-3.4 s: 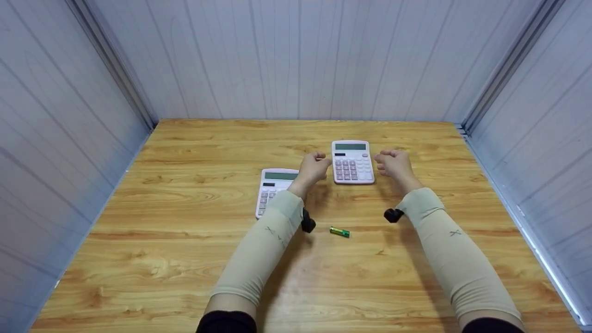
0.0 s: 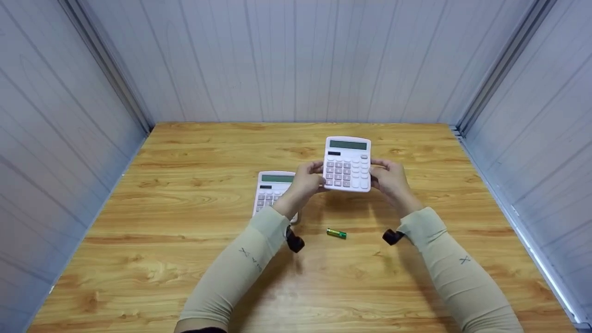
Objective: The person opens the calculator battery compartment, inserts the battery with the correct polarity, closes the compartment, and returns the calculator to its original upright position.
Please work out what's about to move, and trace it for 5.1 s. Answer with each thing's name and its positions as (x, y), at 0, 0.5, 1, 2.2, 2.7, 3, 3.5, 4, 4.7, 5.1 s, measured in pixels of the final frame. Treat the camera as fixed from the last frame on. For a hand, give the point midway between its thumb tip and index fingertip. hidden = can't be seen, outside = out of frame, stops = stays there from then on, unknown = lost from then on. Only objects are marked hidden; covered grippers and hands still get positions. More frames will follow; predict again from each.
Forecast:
pale pink calculator: (347, 165) (339, 172) (335, 175) (329, 199) (330, 204) (333, 201) (341, 194) (345, 195) stops
left hand: (322, 171) (315, 175) (311, 176) (305, 187) (307, 189) (308, 177) (307, 182) (319, 192) (327, 198) (324, 197)
right hand: (366, 163) (358, 172) (354, 175) (345, 183) (343, 190) (346, 187) (355, 181) (356, 185) (352, 189) (355, 177)

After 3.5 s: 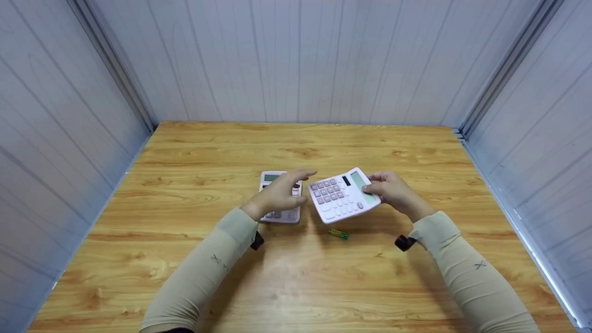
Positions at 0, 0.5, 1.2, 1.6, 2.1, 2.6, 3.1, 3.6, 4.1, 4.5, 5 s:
pale pink calculator: (343, 195) (347, 196) (349, 199) (348, 199) (346, 196) (340, 191) (338, 188) stops
left hand: (309, 183) (321, 193) (329, 198) (327, 197) (329, 198) (325, 192) (324, 189) (324, 188) (323, 179) stops
right hand: (357, 183) (358, 186) (354, 190) (357, 178) (365, 166) (365, 169) (359, 177) stops

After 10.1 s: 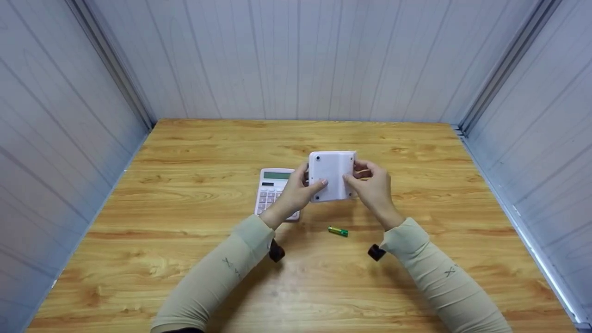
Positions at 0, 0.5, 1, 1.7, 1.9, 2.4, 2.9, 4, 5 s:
pale pink battery cover: (351, 176) (352, 177) (352, 176) (353, 176) (353, 176) (350, 174) (350, 173) (363, 170) (372, 173)
right hand: (345, 167) (346, 168) (347, 168) (347, 169) (346, 169) (343, 171) (345, 168) (357, 166) (367, 169)

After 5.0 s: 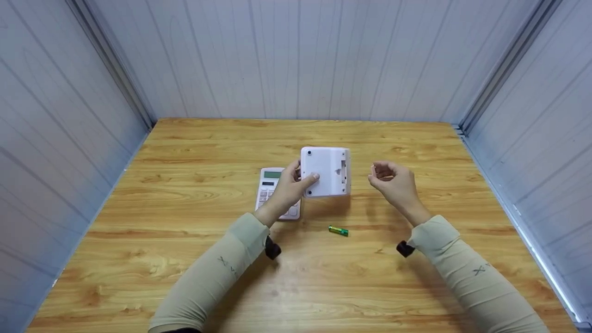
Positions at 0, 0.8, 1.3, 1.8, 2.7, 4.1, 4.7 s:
pale pink battery cover: (373, 172) (377, 182) (381, 188) (384, 194) (386, 200) stops
right hand: (368, 169) (372, 180) (375, 186) (378, 194) (379, 199) (378, 192) (369, 193)

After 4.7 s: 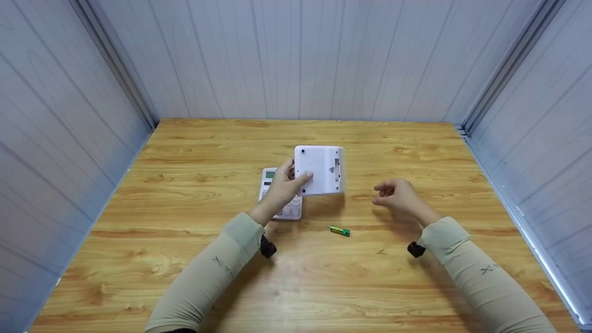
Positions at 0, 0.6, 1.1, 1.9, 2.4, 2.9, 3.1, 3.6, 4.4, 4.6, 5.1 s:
right hand: (371, 193) (361, 197) (355, 201) (343, 212) (337, 221) (334, 229) (334, 231) (335, 234) (335, 233) (336, 233) (336, 228)

